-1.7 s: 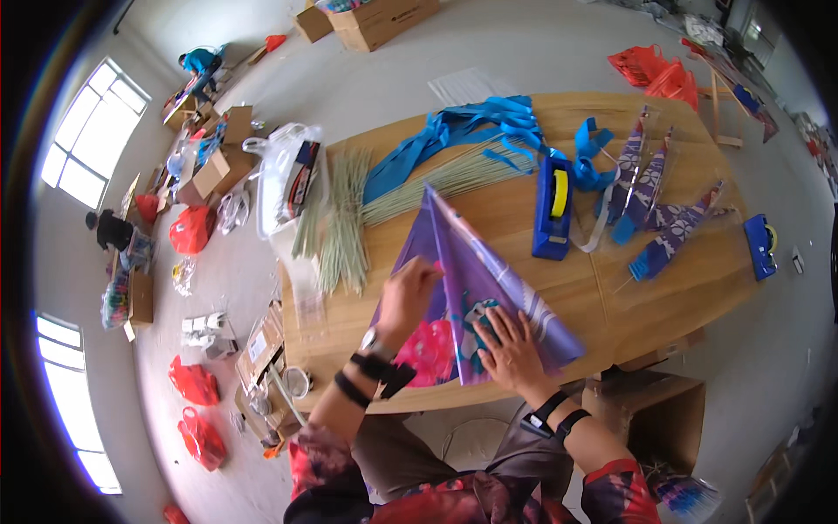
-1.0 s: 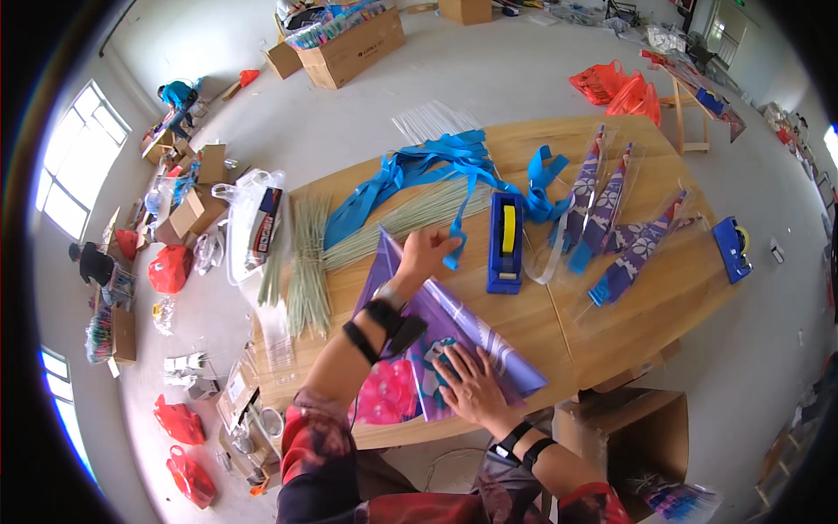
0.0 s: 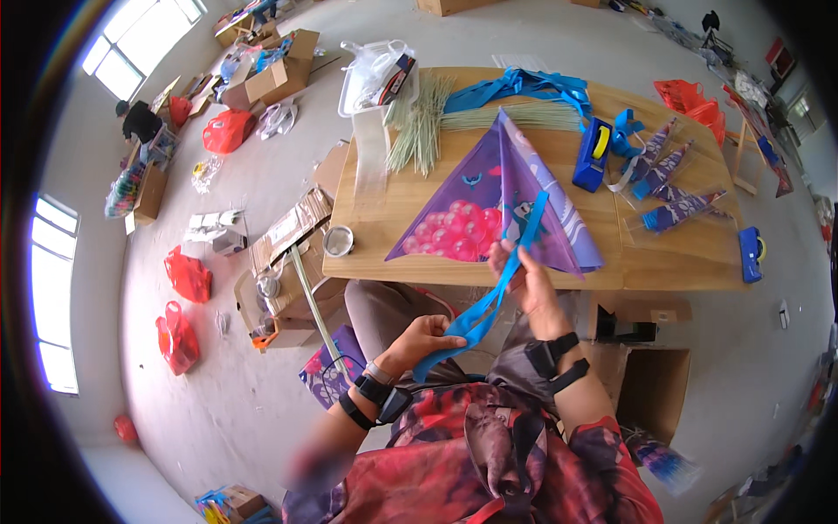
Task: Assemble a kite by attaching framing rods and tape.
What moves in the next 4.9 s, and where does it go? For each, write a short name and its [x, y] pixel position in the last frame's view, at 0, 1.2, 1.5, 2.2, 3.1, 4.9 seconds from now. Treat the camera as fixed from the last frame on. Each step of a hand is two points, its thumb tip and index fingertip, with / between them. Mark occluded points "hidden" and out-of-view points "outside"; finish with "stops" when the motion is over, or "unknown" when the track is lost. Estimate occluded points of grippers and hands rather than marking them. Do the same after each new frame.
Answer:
blue ribbon strip: [461, 333] [504, 314] [524, 317] [496, 306] [482, 313] [522, 297]
blue ribbon strip: [529, 233] [559, 266] [574, 296] [600, 390] stops
left hand: [464, 341]/[452, 338] [467, 324]/[468, 324] [465, 300]/[471, 315] [475, 305]/[478, 321] [409, 364]/[411, 345] [531, 309]/[530, 310]
right hand: [523, 245]/[504, 243] [577, 263]/[560, 262] [635, 318]/[620, 313] [640, 377]/[635, 385] [556, 268]/[536, 257] [532, 291]/[534, 295]

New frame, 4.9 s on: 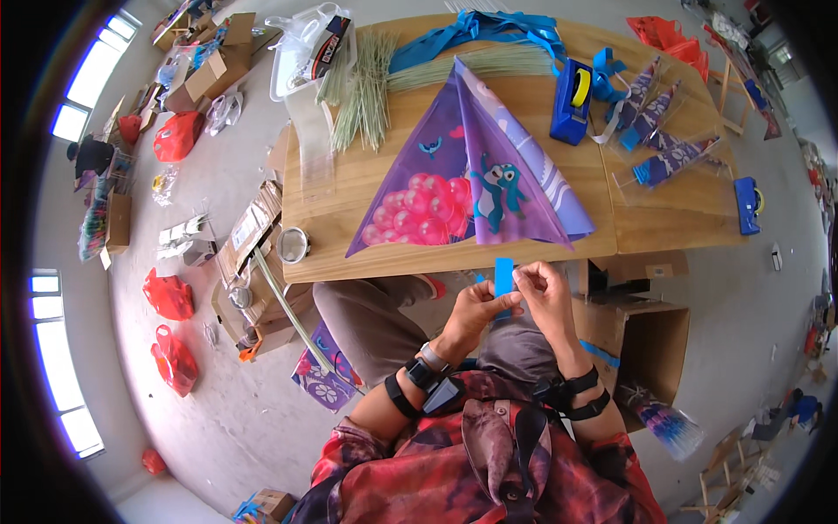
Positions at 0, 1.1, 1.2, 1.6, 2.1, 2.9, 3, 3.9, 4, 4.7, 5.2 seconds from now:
blue ribbon strip: [504, 280] [512, 282] [515, 281] [516, 280] [522, 278] [525, 272] [526, 272] [527, 272] [526, 273] [532, 267] [537, 266]
left hand: [516, 295]/[515, 294] [503, 276]/[513, 284] [505, 276]/[513, 282] [503, 274]/[511, 277] [498, 255]/[502, 255] [530, 253]/[525, 261] [530, 252]/[526, 262] [530, 253]/[525, 261] [529, 254]/[525, 261] [510, 276]/[526, 253] [511, 281]/[538, 250]
right hand: [515, 273]/[518, 277] [521, 269]/[524, 270] [522, 269]/[526, 271] [524, 271]/[528, 273] [536, 264]/[539, 268] [563, 251]/[565, 248] [562, 252]/[563, 244] [563, 256]/[559, 237] [561, 257]/[555, 238] [559, 258]/[548, 242] [564, 256]/[557, 233]

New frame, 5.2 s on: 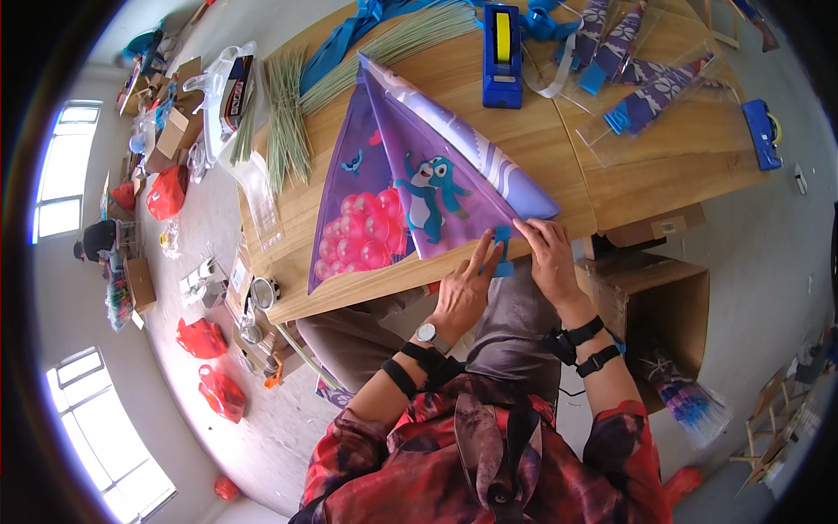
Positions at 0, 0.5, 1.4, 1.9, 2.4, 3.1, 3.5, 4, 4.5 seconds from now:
blue ribbon strip: [503, 262] [506, 265] [513, 272] [516, 274] [518, 273] stops
left hand: [478, 283]/[500, 244] [484, 282]/[499, 245] [496, 285]/[499, 244] [503, 291]/[498, 244] stops
right hand: [533, 245]/[517, 221] [533, 245]/[520, 219] [530, 251]/[507, 232] [534, 251]/[514, 224] [531, 251]/[514, 227] [527, 82]/[528, 82] [512, 74]/[514, 80] [520, 79]/[523, 81] [509, 89]/[513, 92]

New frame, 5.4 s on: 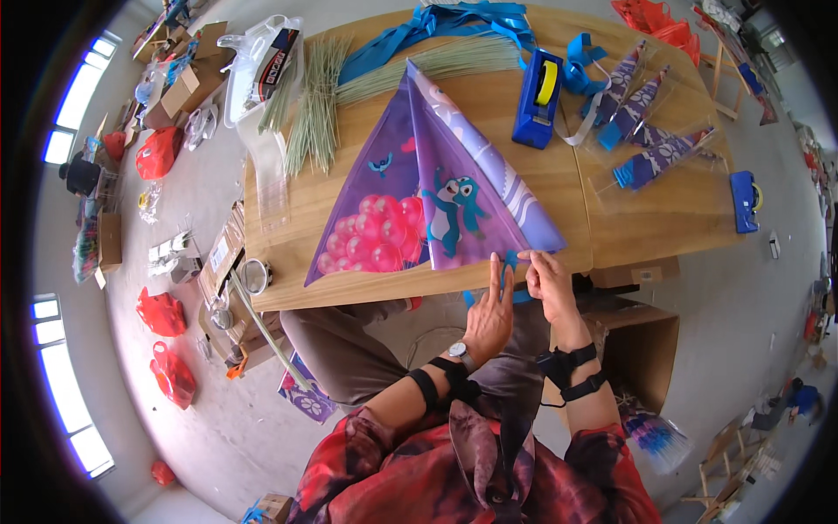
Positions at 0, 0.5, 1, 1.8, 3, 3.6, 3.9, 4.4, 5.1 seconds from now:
blue ribbon strip: [517, 293] [515, 295] [516, 294] [518, 291] [495, 288] [404, 325] [402, 324] [393, 307] [359, 289]
left hand: [500, 308]/[505, 268] [500, 309]/[505, 268] [498, 307]/[503, 268] [500, 305]/[504, 278] [479, 298]/[481, 268] [382, 312]/[415, 309] [366, 302]/[393, 301] [365, 290]/[370, 289] [350, 286]/[361, 287]
right hand: [534, 251]/[520, 258] [526, 254]/[513, 260] [524, 254]/[515, 259] [525, 251]/[540, 236] [529, 245]/[533, 236] [380, 282]/[395, 295] [370, 282]/[367, 283] [369, 248]/[369, 245] [349, 259]/[356, 252]

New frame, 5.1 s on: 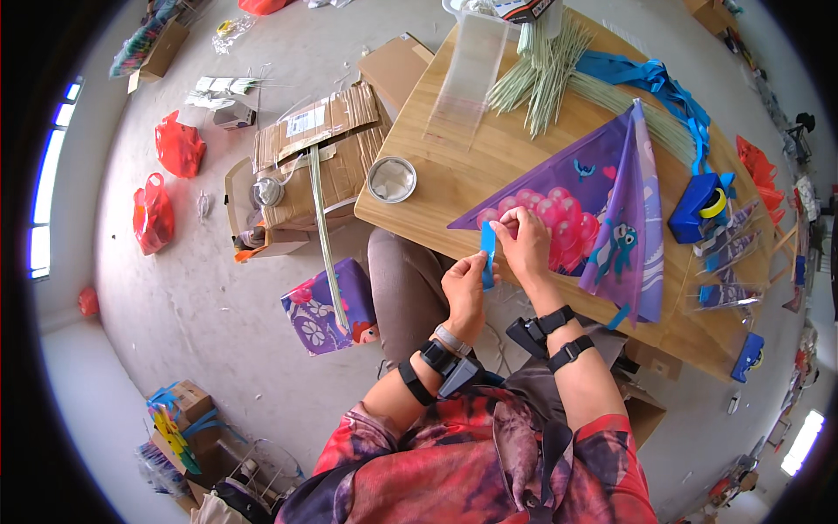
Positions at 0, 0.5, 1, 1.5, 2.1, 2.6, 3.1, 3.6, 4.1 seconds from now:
left hand: [483, 251]/[488, 257] [478, 261]/[467, 274] [488, 244]/[475, 240] stops

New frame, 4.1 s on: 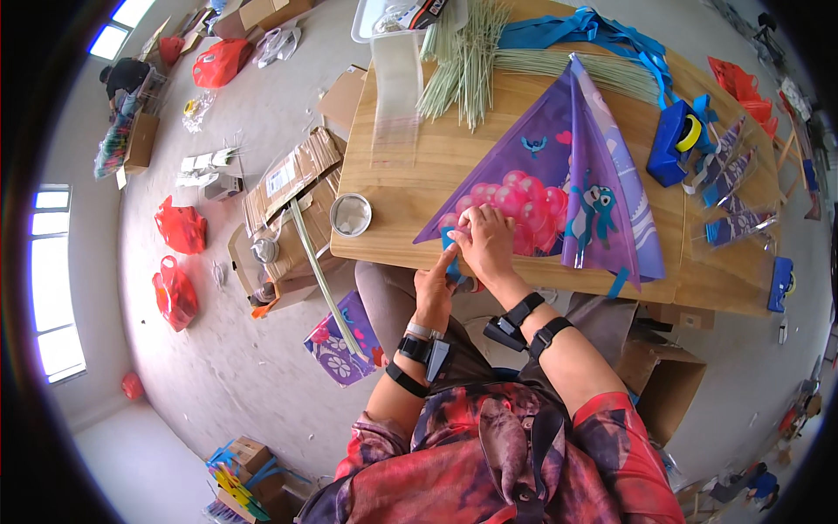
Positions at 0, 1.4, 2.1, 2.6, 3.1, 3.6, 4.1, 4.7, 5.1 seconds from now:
piece of clear tape: hidden [668, 164] [669, 166] [657, 183] [470, 209] [453, 225] stops
right hand: [452, 232]/[465, 223] [673, 159]/[671, 166] [679, 170]/[676, 172] [669, 186]/[665, 189] [490, 197]/[475, 210] [467, 213]/[456, 227] stops

